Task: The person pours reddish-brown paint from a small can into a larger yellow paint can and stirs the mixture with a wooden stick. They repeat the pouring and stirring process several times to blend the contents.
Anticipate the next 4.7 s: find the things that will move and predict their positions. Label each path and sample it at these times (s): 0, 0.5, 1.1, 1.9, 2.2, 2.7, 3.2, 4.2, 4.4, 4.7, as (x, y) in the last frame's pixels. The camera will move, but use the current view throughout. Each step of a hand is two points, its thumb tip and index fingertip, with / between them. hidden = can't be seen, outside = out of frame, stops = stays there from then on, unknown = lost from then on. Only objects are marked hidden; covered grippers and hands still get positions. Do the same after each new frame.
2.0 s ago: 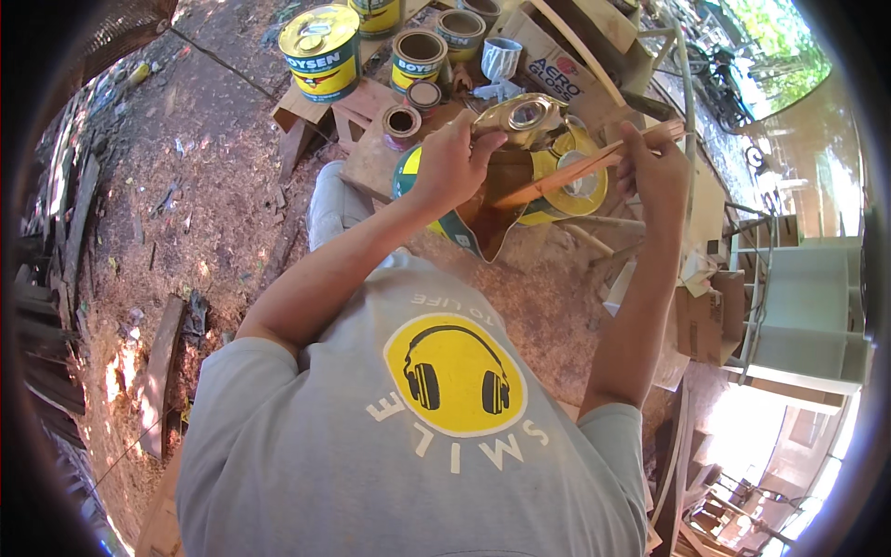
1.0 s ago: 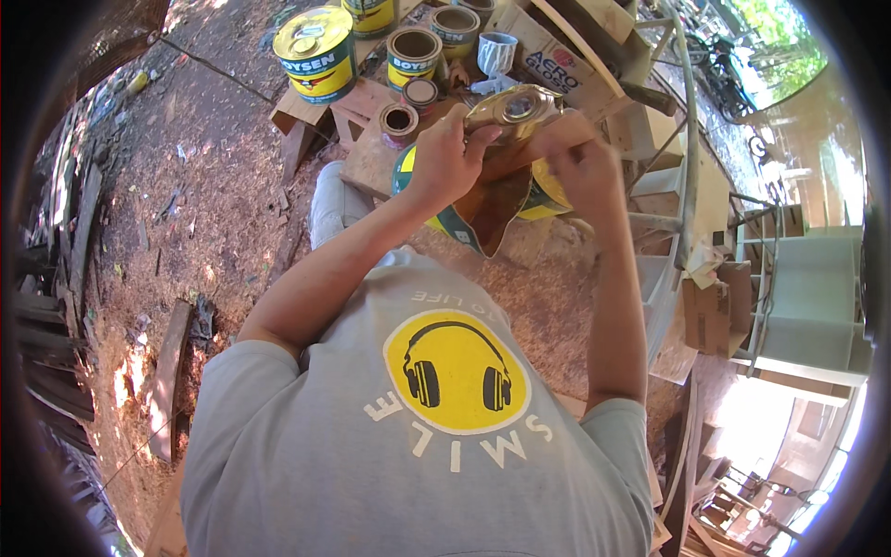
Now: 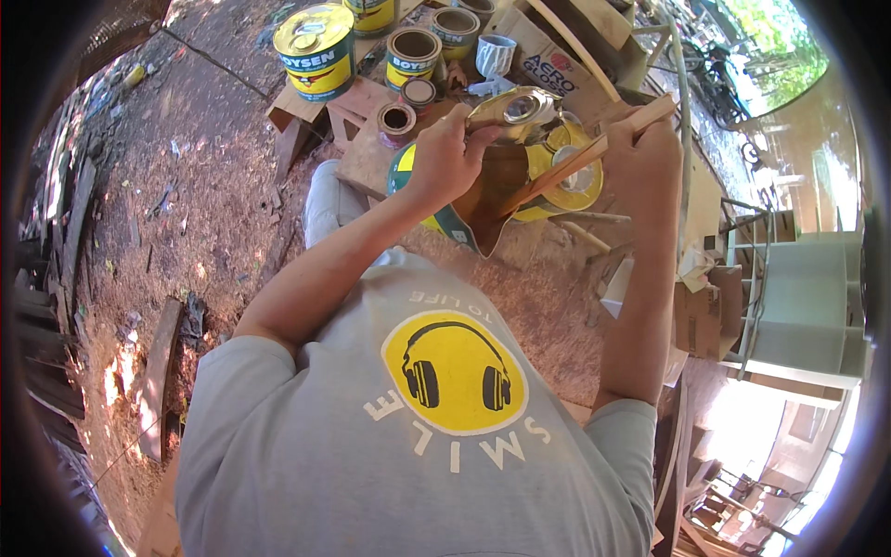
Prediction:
wooden stirring stick: (582, 159) (590, 166) (563, 172) (517, 153) (530, 175) (581, 180) (584, 173) (587, 171) (568, 178) (526, 161)
right hand: (614, 124)/(618, 130) (625, 132)/(626, 143) (605, 136)/(609, 145) (513, 161)/(519, 153) (531, 159)/(525, 160) (615, 144)/(607, 150) (616, 138)/(608, 146) (610, 145)/(603, 151) (609, 146)/(596, 153) (540, 148)/(537, 155)

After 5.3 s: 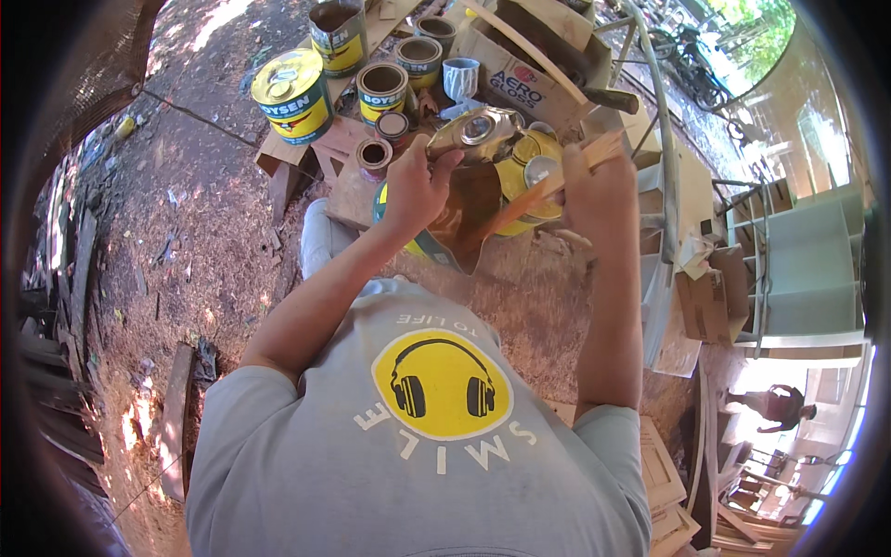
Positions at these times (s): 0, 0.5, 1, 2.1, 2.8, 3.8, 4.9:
wooden stirring stick: (546, 187) (561, 183) (558, 193) (540, 201) (539, 201) (544, 191) (541, 219)
large cut-open yellow paint can with raised lid: (459, 202) (458, 206) (459, 208) (461, 208) (459, 205) (435, 177) (432, 178)
left hand: (460, 152)/(436, 153) (463, 155)/(441, 151) (462, 157)/(439, 153) (463, 157)/(438, 157) (458, 156)/(435, 156) (420, 97)/(426, 100) (417, 100)/(419, 104)
right hand: (566, 151)/(562, 176) (586, 141)/(578, 166) (580, 151)/(579, 161) (556, 169)/(555, 175) (544, 180)/(544, 185) (595, 197)/(588, 191) (600, 264)/(590, 246)

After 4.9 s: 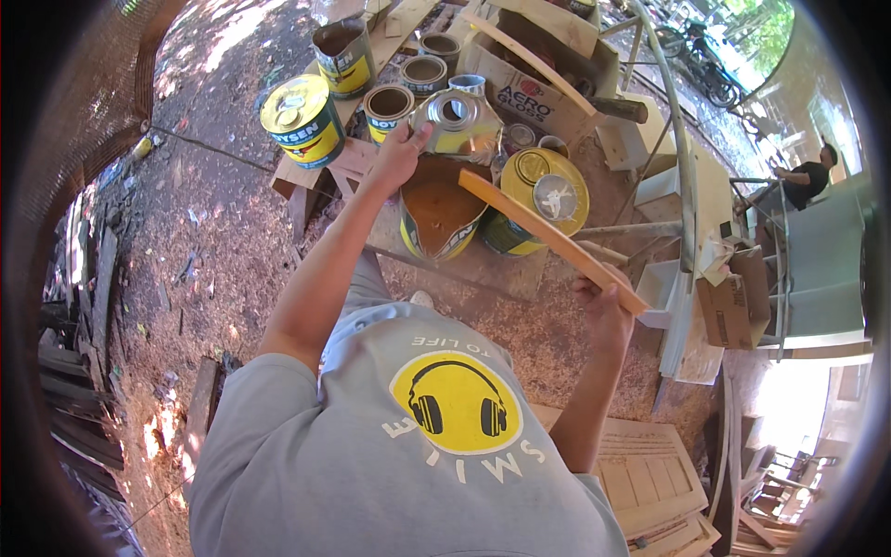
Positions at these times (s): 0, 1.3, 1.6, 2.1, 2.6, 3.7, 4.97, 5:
wooden stirring stick: (553, 240) (584, 260) (569, 248) (527, 255) (513, 232) (530, 235) (594, 272) (595, 267)
small can of reddish-brown paint: hidden (378, 178) (365, 161) (361, 164) (351, 171) (354, 176) (363, 174) (366, 175)
left hand: (425, 123)/(428, 126) (398, 191)/(370, 165) (387, 178)/(350, 147) (384, 181)/(344, 152) (374, 186)/(335, 157) (376, 191)/(342, 164) (384, 194)/(344, 155) (386, 196)/(347, 155)
right hand: (612, 284)/(602, 265) (639, 309)/(637, 290) (616, 307)/(613, 282) (578, 299)/(577, 277) (563, 271)/(561, 257) (589, 289)/(579, 262) (641, 344)/(643, 316) (643, 342)/(644, 312)

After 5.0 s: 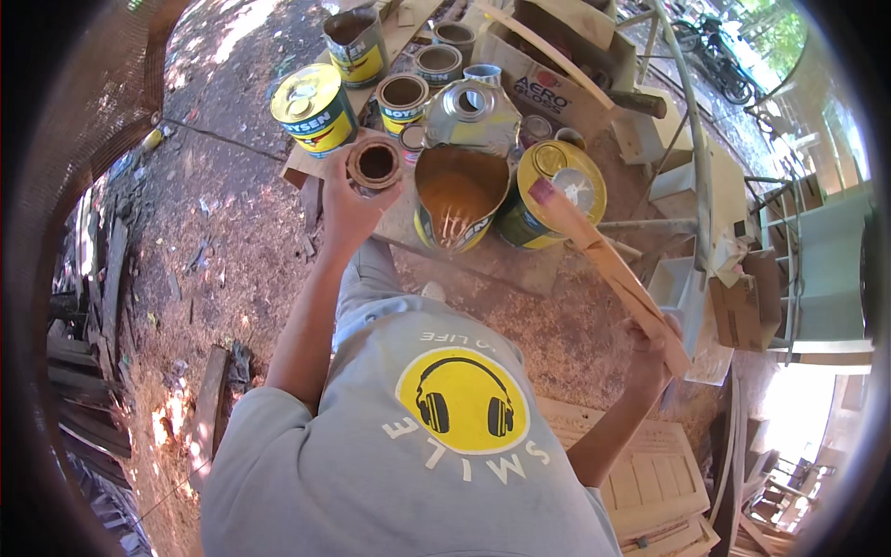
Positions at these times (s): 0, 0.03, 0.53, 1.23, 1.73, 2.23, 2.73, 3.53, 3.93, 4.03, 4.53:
wooden stirring stick: (610, 269) (610, 263) (544, 262) (540, 269) (540, 274) (563, 228) (565, 217) (553, 230) (556, 226) (559, 224) (578, 213)
small can of reddish-brown paint: (374, 164) (377, 166) (388, 178) (418, 201) (428, 197) (413, 182) (414, 173) (425, 175) (418, 174) stops
left hand: (396, 185)/(355, 146) (398, 186)/(358, 145) (401, 197)/(370, 145) (418, 219)/(416, 162) (425, 224)/(430, 159) (420, 207)/(408, 145) (424, 205)/(404, 137) (435, 206)/(412, 142) (430, 202)/(410, 147) (429, 203)/(408, 149) (421, 203)/(400, 143)
right hand: (654, 344)/(657, 315) (657, 342)/(659, 311) (602, 325)/(613, 285) (542, 302)/(536, 267) (548, 320)/(545, 282) (631, 267)/(629, 234) (657, 285)/(651, 249) (635, 300)/(629, 262) (641, 297)/(638, 257) (643, 292)/(639, 252) (647, 279)/(647, 246)

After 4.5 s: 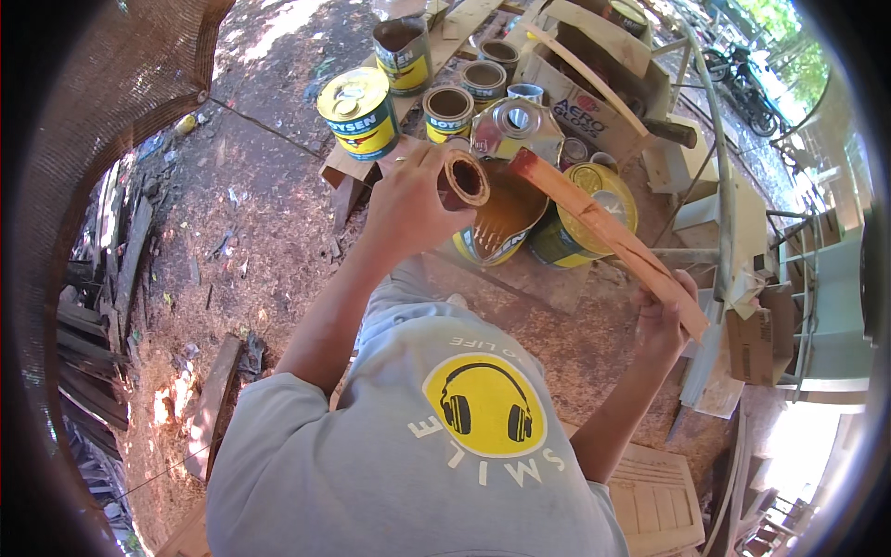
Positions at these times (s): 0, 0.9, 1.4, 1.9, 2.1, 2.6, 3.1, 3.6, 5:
wooden stirring stick: (613, 234) (538, 194) (523, 181) (529, 178) (518, 182) (540, 183) (531, 194) (539, 213) (545, 209)
small can of reddish-brown paint: (462, 181) (427, 191) (436, 189) (435, 188) (435, 189) (439, 176) stops
left hand: (466, 212)/(452, 152) (443, 209)/(423, 180) (451, 204)/(428, 174) (430, 202)/(405, 177) (428, 198)/(414, 186) (425, 222)/(416, 218) (419, 223)/(413, 220) (416, 187)/(413, 187) (447, 189)/(445, 204)
right hand: (672, 301)/(673, 270) (542, 189)/(541, 180) (521, 179)/(518, 181) (525, 177)/(523, 174) (517, 178)/(513, 180) (532, 174)/(528, 189) (526, 192)/(528, 199) (532, 205)/(534, 208) (533, 207)/(538, 212)

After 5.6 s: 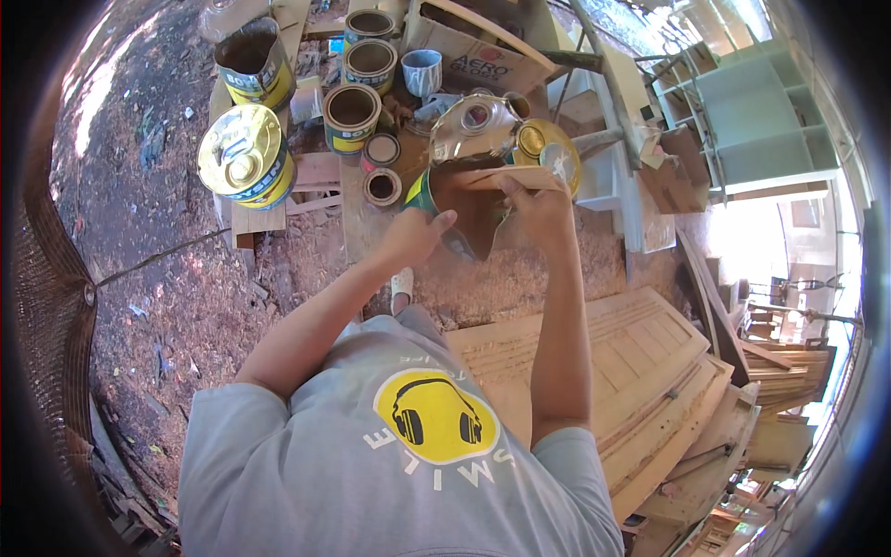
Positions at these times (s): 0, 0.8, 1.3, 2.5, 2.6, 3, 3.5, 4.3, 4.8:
wooden stirring stick: (504, 178) (508, 199) (507, 185) (493, 199) (508, 179) (502, 178) (494, 192) (488, 178) (500, 174)
large cut-open yellow paint can with raised lid: (462, 201) (460, 197) (462, 198) (460, 194) (460, 196) (459, 190) (446, 191) stops
left hand: (448, 212)/(432, 244) (450, 210)/(430, 244) (450, 211)/(427, 248) (450, 213)/(428, 244) (450, 213)/(429, 243) (442, 201)/(425, 214) (278, 160)/(268, 158) (216, 149)/(220, 149) (374, 160)/(366, 168)

